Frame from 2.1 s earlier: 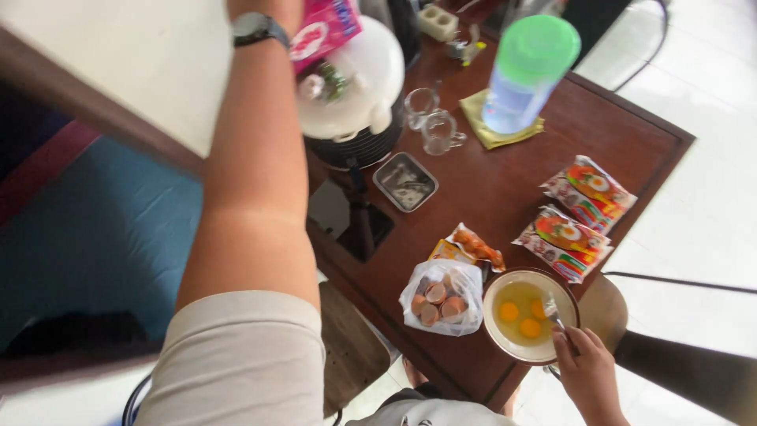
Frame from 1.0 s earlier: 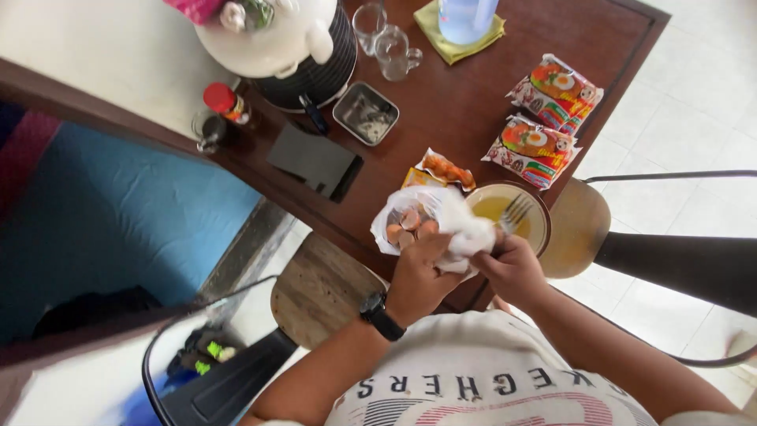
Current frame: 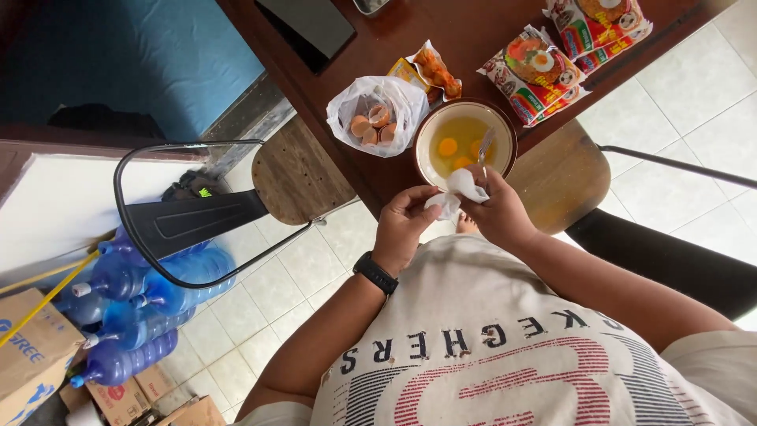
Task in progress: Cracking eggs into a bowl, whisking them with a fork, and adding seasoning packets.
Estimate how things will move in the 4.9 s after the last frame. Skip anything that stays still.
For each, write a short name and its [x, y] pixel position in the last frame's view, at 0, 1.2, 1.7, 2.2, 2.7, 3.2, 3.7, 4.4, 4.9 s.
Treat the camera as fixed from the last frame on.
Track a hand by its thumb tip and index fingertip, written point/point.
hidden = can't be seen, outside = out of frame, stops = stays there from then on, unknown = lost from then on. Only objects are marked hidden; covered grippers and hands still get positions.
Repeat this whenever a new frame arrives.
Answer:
metal fork: [484, 156] [479, 141] [481, 168] [491, 164] [486, 180] [480, 186] [491, 170] [487, 169] [485, 167]
white tissue: [455, 194] [432, 183] hidden hidden hidden hidden [313, 122] [309, 116] hidden
white plastic bag of eggshells: [376, 116] [376, 116] [374, 117] [396, 114] [380, 108] [371, 118] [359, 117] [346, 119] [343, 120]
left hand: [440, 207]/[435, 189] [435, 187]/[423, 191] [399, 146]/[355, 110] [407, 153]/[393, 136] [346, 111]/[342, 110] [340, 116]/[337, 101] [324, 116]/[319, 119] [320, 111]/[316, 109] [325, 134]/[307, 97]
right hand: [458, 196]/[463, 173] [492, 180]/[493, 164] [510, 187]/[506, 178] [510, 180]/[513, 179] [500, 188]/[500, 186] [493, 196]/[490, 202] [501, 190]/[502, 191] [503, 188]/[495, 195] [501, 179]/[496, 187]

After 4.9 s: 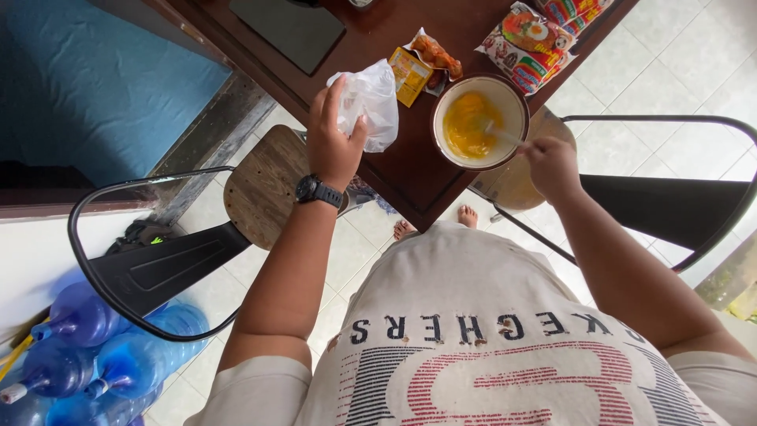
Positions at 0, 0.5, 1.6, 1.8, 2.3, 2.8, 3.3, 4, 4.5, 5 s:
metal fork: [505, 136] [498, 147] [504, 140] [508, 140] [509, 124] [502, 148] [511, 136] [523, 132] stops
white tissue: hidden hidden hidden hidden hidden [426, 170] [471, 174] [538, 161] [548, 164] hidden
yellow Masako seasoning packet: [408, 76] [408, 76] [408, 76] [408, 76] [408, 76] [408, 76] [408, 76] [415, 65] [424, 59] [510, 123]
left hand: [359, 119]/[344, 79] [354, 125]/[328, 79] [418, 192]/[421, 184] [411, 202]/[420, 180] [434, 165]/[439, 164] [430, 172]/[424, 166] [469, 174]/[467, 171] [424, 81]/[407, 49] [434, 79]/[404, 30] [532, 142]/[527, 84]
right hand: [524, 144]/[518, 154] [513, 150]/[510, 155] [517, 151]/[518, 157] [520, 148]/[522, 154] [531, 127]/[530, 135] [521, 146]/[520, 151] [529, 132]/[536, 132] [546, 146]/[541, 152] [557, 162]/[549, 153] [520, 120]/[494, 119]

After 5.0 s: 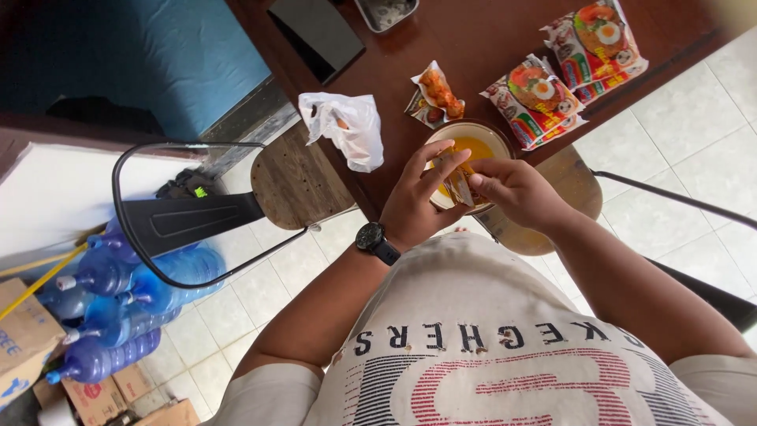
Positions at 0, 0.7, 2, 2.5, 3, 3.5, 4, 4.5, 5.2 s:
white tissue: hidden hidden [472, 173] [484, 168] [515, 183] hidden hidden hidden hidden
yellow Masako seasoning packet: [458, 180] [447, 220] [449, 223] [447, 219] [445, 217] [469, 217] [500, 212] stops
left hand: [474, 204]/[466, 151] [433, 214]/[436, 204] [445, 207]/[446, 202] [438, 191]/[439, 187] [433, 196]/[432, 194] [454, 193]/[457, 196] [490, 193]/[497, 199] [487, 190]/[494, 197] [483, 192]/[490, 199]
right hand: [466, 180]/[452, 170] [458, 200]/[449, 202] [444, 183]/[450, 190] [453, 162]/[460, 173] [532, 154]/[528, 157] [467, 228]/[474, 231] [496, 196]/[508, 202] [492, 196]/[504, 206] [493, 197]/[502, 208]

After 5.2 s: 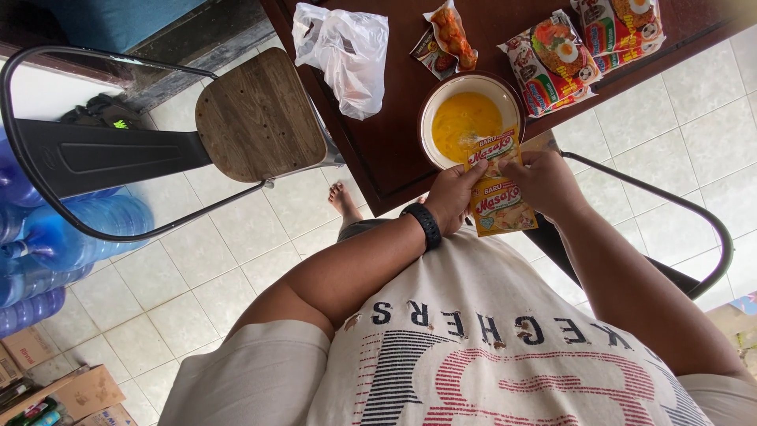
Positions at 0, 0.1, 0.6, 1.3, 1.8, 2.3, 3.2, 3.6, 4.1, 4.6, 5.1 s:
white tissue: hidden hidden hidden hidden hidden hidden hidden [519, 145] [533, 140] [459, 93] [369, 36]
yellow Masako seasoning packet: [499, 182] [498, 182] [496, 181] [491, 177] [498, 158] [493, 149] [469, 151] [424, 79] [400, 57] [407, 60] [407, 60]
left hand: [490, 156]/[491, 165] [491, 154]/[493, 163] [488, 153]/[490, 161] [488, 155]/[487, 165] [490, 167]/[487, 149] [489, 170]/[494, 151] [468, 153]/[455, 144] [416, 92]/[400, 79] [396, 76]/[380, 61] [404, 96]/[409, 82] outside
right hand: [499, 162]/[503, 175] [497, 159]/[503, 174] [496, 157]/[502, 173] [490, 159]/[497, 175] [507, 163]/[516, 161] [510, 172]/[506, 153] [488, 158]/[487, 160] [516, 145]/[507, 134] [530, 132]/[523, 125] [511, 125]/[519, 113] [331, 11]/[323, 5]

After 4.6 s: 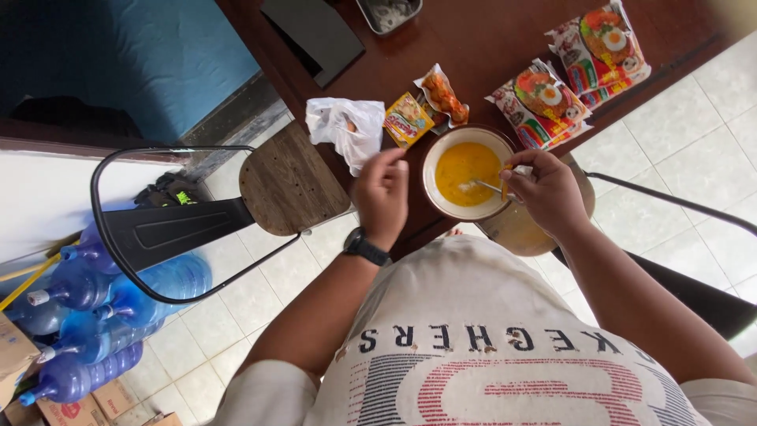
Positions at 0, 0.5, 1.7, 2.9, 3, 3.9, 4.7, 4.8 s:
metal fork: [493, 188] [493, 188] [493, 188] [507, 198] [504, 195] [501, 206] [503, 211] [517, 195]
white tissue: [454, 148] [365, 116] [344, 120] stops
white plastic bag of eggshells: [347, 130] [341, 139] [322, 136] [342, 145] stops
left hand: [400, 163]/[403, 151] [311, 98]/[318, 97] [302, 125]/[294, 89] [446, 212]/[428, 181] [446, 212]/[428, 181] [448, 213]/[441, 182] [447, 216]/[445, 190] [446, 216]/[445, 193]
right hand: [502, 174]/[509, 162] [327, 112]/[319, 111] [394, 136]/[374, 127] [526, 203]/[524, 204] [528, 198]/[528, 201] [515, 214]/[512, 224] [518, 215]/[510, 225] [529, 201]/[519, 208]

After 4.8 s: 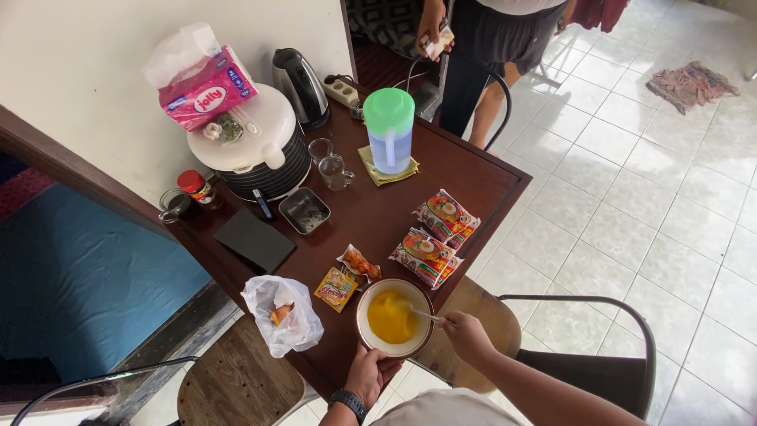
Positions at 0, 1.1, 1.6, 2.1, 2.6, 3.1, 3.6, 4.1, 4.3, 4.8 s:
metal fork: [428, 316] [426, 335] [427, 326] [422, 334] [418, 324] [421, 326] [416, 331] [420, 318] [417, 313] [415, 337]
right hand: [440, 319]/[438, 328] [440, 336]/[434, 348] [441, 328]/[438, 336] [436, 334]/[438, 338] [435, 322]/[435, 329] [438, 330]/[439, 332] [437, 332]/[432, 330] [438, 322]/[438, 328] [441, 321]/[438, 326] [426, 337]/[428, 340]

